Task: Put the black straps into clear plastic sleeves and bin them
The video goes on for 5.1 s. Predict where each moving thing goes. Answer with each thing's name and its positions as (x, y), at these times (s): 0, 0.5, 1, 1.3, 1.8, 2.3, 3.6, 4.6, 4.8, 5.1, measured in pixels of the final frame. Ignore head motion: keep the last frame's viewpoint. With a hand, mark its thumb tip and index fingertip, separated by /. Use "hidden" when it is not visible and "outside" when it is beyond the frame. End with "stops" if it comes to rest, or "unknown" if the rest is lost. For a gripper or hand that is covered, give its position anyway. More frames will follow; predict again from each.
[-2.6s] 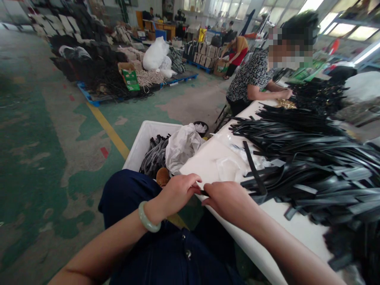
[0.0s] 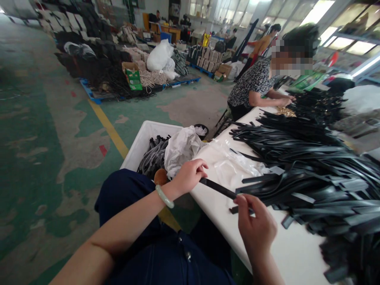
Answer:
black strap: (214, 186) (213, 195) (225, 191) (247, 203) (207, 223) (203, 224) hidden hidden hidden hidden
clear plastic sleeve: (202, 180) (203, 192) (218, 190) (241, 201) (197, 198) (204, 228) hidden hidden hidden hidden
clear plastic sleeve: hidden hidden hidden hidden hidden hidden (224, 153) (181, 206) (207, 205) (211, 196)
left hand: (202, 175)/(210, 171) (206, 184)/(211, 181) (212, 194)/(213, 175) (189, 194)/(186, 191) (182, 180)/(179, 180) (193, 195)/(193, 193) (134, 153)/(134, 152) (233, 194)/(232, 186) (238, 181)/(233, 180) (235, 171)/(231, 172)
right hand: (232, 192)/(231, 196) (246, 197)/(229, 175) (246, 181)/(227, 174) unknown

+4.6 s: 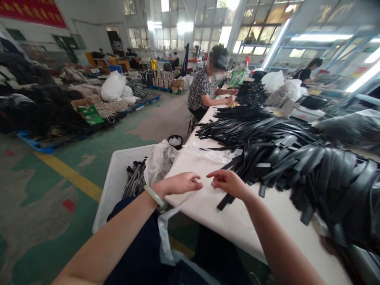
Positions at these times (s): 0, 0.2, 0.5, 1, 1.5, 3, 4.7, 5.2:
clear plastic sleeve: (166, 230) (195, 214) (197, 202) (188, 201) (181, 205) (179, 207) (175, 214) (170, 213)
black strap: hidden hidden hidden hidden (229, 172) (227, 174) (215, 166) (210, 172)
left hand: (203, 192)/(204, 185) (208, 178)/(205, 178) (205, 169)/(203, 172) (205, 169)/(204, 164) (193, 167)/(192, 167) (188, 170)/(197, 163) (198, 180)/(197, 172) (198, 181)/(197, 172)
right hand: (210, 184)/(206, 178) (209, 166)/(205, 160) (207, 166)/(204, 164) (202, 170)/(201, 172) (217, 172)/(215, 165) (222, 166)/(229, 169) (203, 168)/(197, 169) (205, 168)/(197, 168)

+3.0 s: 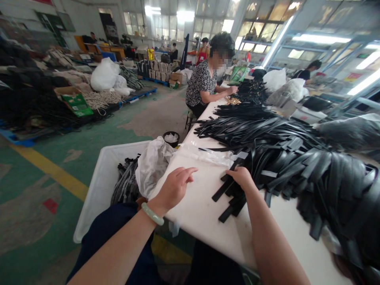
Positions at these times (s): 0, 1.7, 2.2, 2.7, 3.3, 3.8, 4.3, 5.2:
clear plastic sleeve: (175, 223) (170, 230) (163, 228) (175, 215) (169, 227) (176, 227) (181, 224) (198, 187)
black strap: (230, 180) (221, 174) (215, 182) (212, 185) (213, 190) (206, 195) (206, 195) (220, 195)
left hand: (187, 179)/(198, 171) (199, 191)/(197, 180) (199, 192)/(197, 179) (200, 194)/(199, 181) (196, 205)/(196, 192) (198, 205)/(197, 195) (203, 198)/(202, 188) (190, 184)/(188, 186)
right hand: (225, 171)/(232, 175) (206, 176)/(197, 176) (208, 177)/(198, 175) (223, 170)/(209, 169) (205, 189)/(201, 184) (213, 177)/(203, 179) (214, 177)/(201, 179) unknown

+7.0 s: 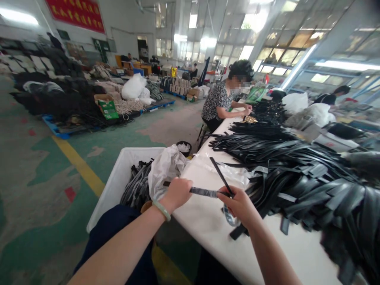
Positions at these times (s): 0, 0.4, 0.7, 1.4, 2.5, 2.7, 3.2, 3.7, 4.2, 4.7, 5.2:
clear plastic sleeve: (209, 193) (194, 201) (171, 184) (129, 178) hidden hidden hidden hidden hidden hidden hidden
black strap: (220, 196) (201, 197) (178, 194) (133, 170) hidden hidden hidden hidden hidden hidden hidden
clear plastic sleeve: hidden hidden hidden hidden (242, 187) (244, 197) (241, 202) (240, 202) (236, 205) (222, 184) (226, 186)
black strap: hidden hidden hidden hidden hidden hidden (258, 191) (275, 187) (263, 189) (262, 191) (282, 214)
left hand: (190, 191)/(189, 191) (194, 202)/(192, 198) (149, 174)/(145, 177) (117, 205)/(111, 195) (225, 195)/(224, 183) (244, 202)/(243, 198) (225, 191)/(228, 195) (230, 196)/(228, 200) (234, 200)/(232, 203) (235, 205)/(233, 210) (234, 201)/(230, 209)
right hand: (216, 194)/(218, 198) (196, 199)/(197, 204) (200, 170)/(193, 168) (155, 158)/(159, 154) (269, 191)/(258, 186) (240, 200)/(238, 210) (258, 191)/(264, 201) (277, 188)/(272, 192) (253, 193)/(252, 194) (241, 202)/(236, 202) (243, 202)/(234, 191)

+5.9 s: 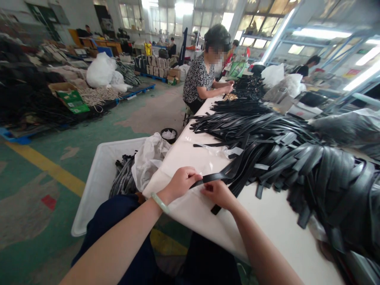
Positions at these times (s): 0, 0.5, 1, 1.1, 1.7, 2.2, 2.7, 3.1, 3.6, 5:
clear plastic sleeve: (199, 190) (216, 158) (192, 197) (190, 202) (101, 172) (95, 211) (161, 199) (123, 210) (131, 210) (171, 243)
black strap: (226, 176) (245, 177) (236, 192) (232, 193) (178, 208) (170, 193) (179, 198) (185, 199) (182, 198) (174, 237)
left hand: (204, 176)/(199, 186) (204, 180)/(198, 189) (200, 194)/(194, 200) (203, 198)/(197, 204) (153, 189)/(156, 192) (158, 190)/(158, 196) (165, 192)/(164, 196) (173, 191)/(173, 196) (179, 186)/(182, 199) (171, 203)/(171, 204)
right hand: (203, 190)/(210, 192) (230, 155)/(232, 154) (249, 188)/(239, 185) (235, 195)/(228, 190) (190, 203)/(184, 208) (170, 189)/(169, 193) (183, 193)/(182, 194) (184, 191)/(181, 189) (178, 192)/(176, 182) (167, 205)/(172, 214)

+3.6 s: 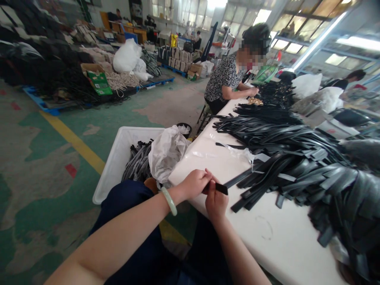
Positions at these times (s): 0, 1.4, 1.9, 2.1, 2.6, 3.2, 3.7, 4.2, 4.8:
clear plastic sleeve: (166, 188) (201, 224) (134, 167) (131, 184) hidden hidden hidden hidden hidden
black strap: (214, 187) (204, 220) (143, 168) (135, 177) hidden hidden hidden hidden hidden
clear plastic sleeve: hidden hidden hidden hidden (218, 157) (208, 212) (205, 192) (195, 190) (190, 192)
black strap: hidden hidden hidden hidden hidden (263, 169) (263, 169) (252, 169) (277, 163)
left hand: (213, 176)/(213, 188) (200, 190)/(199, 191) (97, 170)/(90, 178) unknown
right hand: (212, 181)/(207, 172) (199, 190)/(204, 199) (170, 147)/(170, 155) (142, 150)/(145, 154) (200, 168)/(198, 160) (217, 183)/(212, 194) (236, 175)/(237, 185) (230, 176)/(236, 185) (234, 172)/(234, 176)

